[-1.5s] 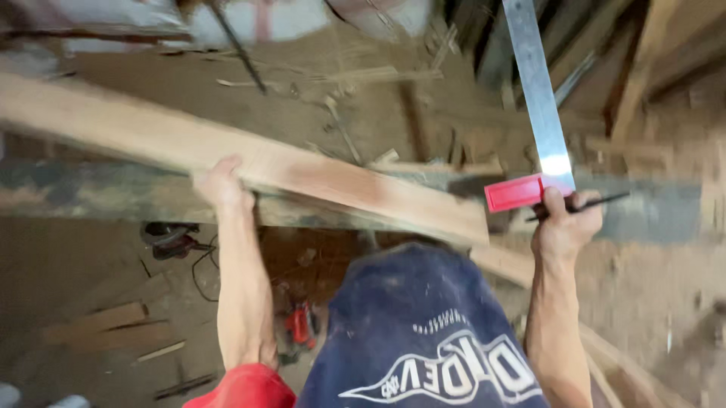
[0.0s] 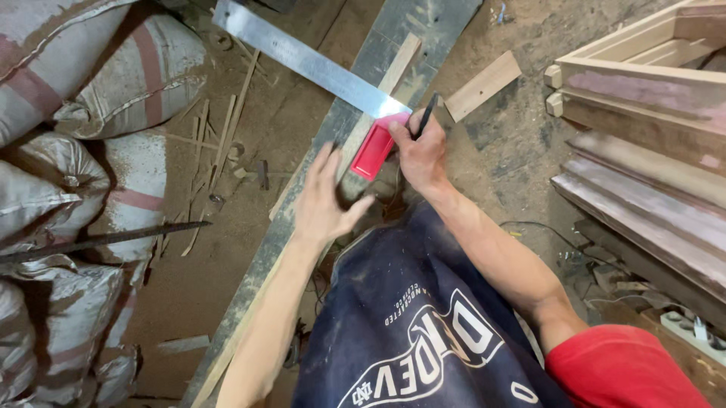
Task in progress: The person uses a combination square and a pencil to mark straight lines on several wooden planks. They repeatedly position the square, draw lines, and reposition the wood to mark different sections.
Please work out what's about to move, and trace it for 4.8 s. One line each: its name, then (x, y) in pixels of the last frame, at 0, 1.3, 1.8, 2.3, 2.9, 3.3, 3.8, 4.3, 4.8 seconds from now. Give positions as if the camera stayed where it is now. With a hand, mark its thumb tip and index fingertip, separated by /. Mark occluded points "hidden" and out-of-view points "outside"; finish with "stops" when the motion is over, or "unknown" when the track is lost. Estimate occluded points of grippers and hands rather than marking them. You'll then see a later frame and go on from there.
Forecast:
try square with red handle: (346, 88) (349, 75) (350, 75) (356, 79) (354, 78) (357, 80) (358, 84) (452, 56) (377, 78)
black pencil: (427, 116) (434, 73) (428, 78) (442, 87) (433, 96) (463, 63) (437, 111) (508, 113) (445, 105)
long pale wooden plank: (297, 232) (297, 232) (297, 232) (297, 232) (297, 232) (297, 232) (297, 232) (316, 206) (317, 196)
left hand: (368, 199)/(334, 151) (391, 160)/(393, 112) (392, 155)/(393, 109) (389, 159)/(396, 110) (390, 156)/(396, 109) (390, 154)/(393, 108) (400, 166)/(368, 106) (344, 218)/(331, 194) (417, 160)/(397, 105)
right hand: (394, 122)/(413, 136) (426, 72)/(421, 67) (419, 78)/(415, 70) (418, 89)/(422, 94) (404, 120)/(425, 117) (443, 58)/(435, 64) (409, 120)/(431, 117) (478, 105)/(508, 105) (418, 114)/(435, 114)

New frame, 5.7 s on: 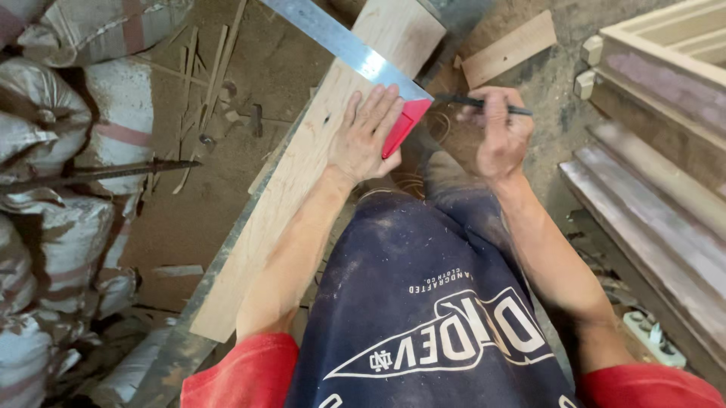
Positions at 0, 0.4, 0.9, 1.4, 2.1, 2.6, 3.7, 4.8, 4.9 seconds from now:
try square with red handle: (365, 61) (351, 50) (358, 57) (347, 118) (220, 322) (214, 314) (210, 324) (206, 346) (202, 346)
black pencil: (483, 104) (379, 41) (415, 48) (446, 102) (204, 338) (195, 345) (196, 352) (189, 366) (193, 349)
left hand: (395, 149)/(398, 98) (397, 157)/(398, 99) (404, 155)/(399, 97) (404, 161)/(391, 136) (250, 326)/(250, 318) (239, 317)/(245, 307) (236, 328)/(245, 317) (227, 346)/(234, 337) (217, 347)/(226, 339)
right hand: (496, 93)/(478, 97) (370, 43)/(371, 32) (407, 51)/(404, 42) (436, 100)/(436, 102) (195, 343)/(202, 336) (185, 350)/(193, 344) (196, 355)/(197, 348) (177, 372)/(192, 362) (187, 354)/(205, 344)

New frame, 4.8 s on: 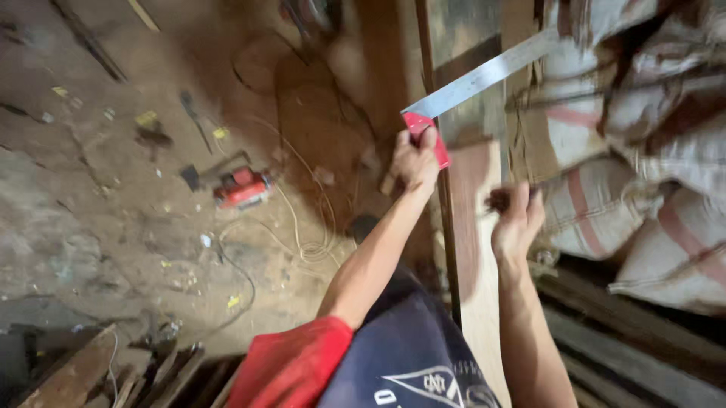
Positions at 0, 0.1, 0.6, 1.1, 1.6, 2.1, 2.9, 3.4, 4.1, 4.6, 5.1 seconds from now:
try square with red handle: (456, 93) (456, 71) (460, 60) stops
black pencil: (513, 198) (515, 217) (502, 264) (411, 258) (252, 140) outside hidden hidden outside outside (183, 24)
left hand: (434, 129)/(426, 131) (440, 100)/(428, 103) (429, 141)/(404, 135) (296, 258)/(295, 254) (164, 183)/(165, 182) (127, 49)/(131, 59) (188, 23)/(188, 18) outside outside outside outside
right hand: (527, 182)/(506, 189) (519, 202)/(498, 214) (485, 262)/(482, 268) (398, 267)/(398, 267) (240, 158)/(254, 158) outside outside outside outside outside (106, 23)/(136, 5)

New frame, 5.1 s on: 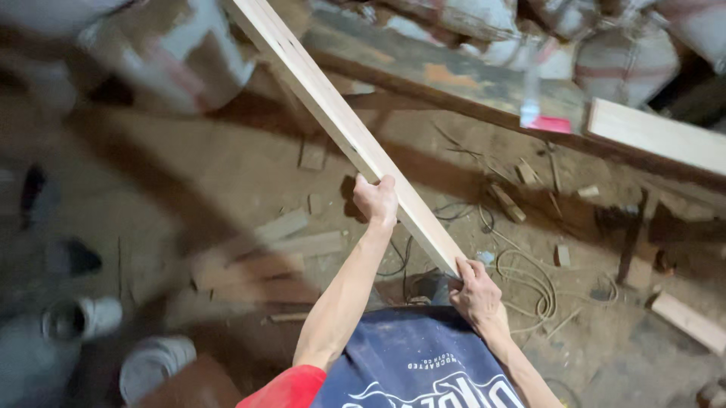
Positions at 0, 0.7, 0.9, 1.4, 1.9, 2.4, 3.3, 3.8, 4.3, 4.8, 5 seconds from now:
black pencil: (481, 237) (649, 268) (684, 274) outside outside outside outside outside outside outside outside
long pale wooden plank: (669, 138) (669, 138) (669, 138) (669, 138) (669, 138) outside outside outside outside outside outside
long pale wooden plank: (352, 136) (580, 114) (609, 128) (690, 171) (701, 155) (721, 204) (711, 178) (695, 205) (712, 194) outside outside
left hand: (388, 179)/(375, 172) (608, 146)/(633, 164) (647, 153)/(661, 171) outside/(710, 167) outside/(708, 164) outside outside/(711, 179) outside/(725, 196) outside outside outside
right hand: (454, 282)/(458, 257) (650, 266)/(660, 250) (689, 277)/(701, 253) outside outside outside outside outside outside outside outside

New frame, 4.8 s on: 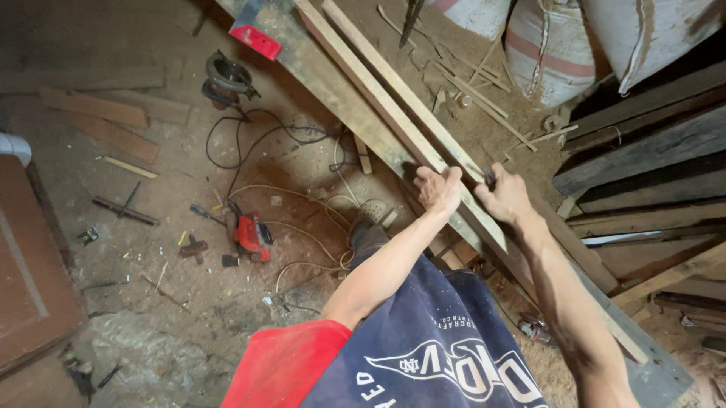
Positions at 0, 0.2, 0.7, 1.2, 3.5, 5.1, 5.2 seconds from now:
black pencil: (489, 178) (486, 184) (455, 197) hidden hidden (311, 104) (287, 97)
long pale wooden plank: (471, 168) (470, 166) (471, 173) (485, 200) (481, 202) (455, 175) (452, 171)
long pale wooden plank: (440, 170) (441, 168) (453, 173) (458, 196) (476, 213) (444, 183) (440, 179)
left hand: (456, 167)/(430, 172) (463, 165)/(434, 164) (438, 188)/(457, 141) (456, 195)/(467, 171) (500, 256)/(527, 233) (456, 195)/(460, 183) (455, 197)/(460, 182)
right hand: (482, 186)/(492, 179) (470, 193)/(489, 182) (464, 209)/(471, 191) (601, 312)/(594, 313) (669, 325)/(656, 320) (313, 113)/(325, 101) (291, 104)/(303, 87)

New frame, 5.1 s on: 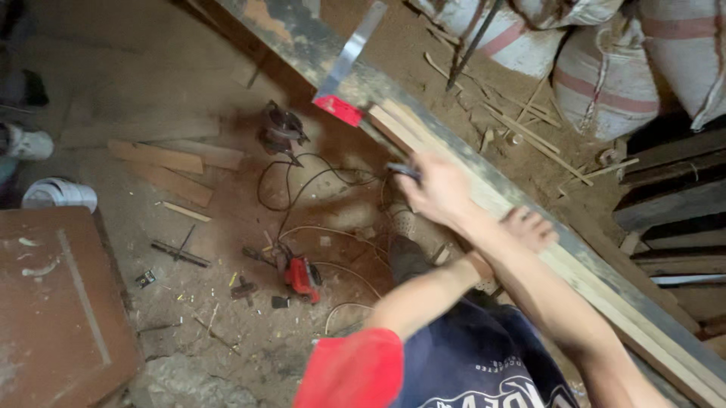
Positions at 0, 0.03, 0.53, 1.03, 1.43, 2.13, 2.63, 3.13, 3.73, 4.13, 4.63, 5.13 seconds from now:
try square with red handle: (341, 70) (341, 70) (330, 67) (695, 213) outside outside outside outside outside outside stops
black pencil: (403, 171) (375, 163) (512, 227) (681, 306) (668, 407) (689, 395) outside outside outside outside outside outside
long pale wooden plank: (544, 232) (541, 228) (512, 200) (545, 211) (621, 278) stops
long pale wooden plank: (533, 241) (530, 237) (503, 208) (526, 214) (604, 281) stops
left hand: (542, 251)/(545, 238) (542, 254)/(547, 238) (542, 235)/(546, 230) (565, 254)/(575, 237) (666, 352)/(708, 340) (655, 375)/(714, 384) (653, 378)/(714, 389) (642, 378)/(704, 390) (635, 376)/(701, 392) (634, 375)/(694, 386) (640, 374)/(698, 387) (619, 353)/(690, 353)
right hand: (406, 180)/(417, 167) (380, 171)/(391, 152) (329, 112)/(335, 97) (651, 285)/(658, 274) (651, 381)/(657, 383) (682, 382)/(675, 377) outside outside outside outside outside (683, 393)/outside

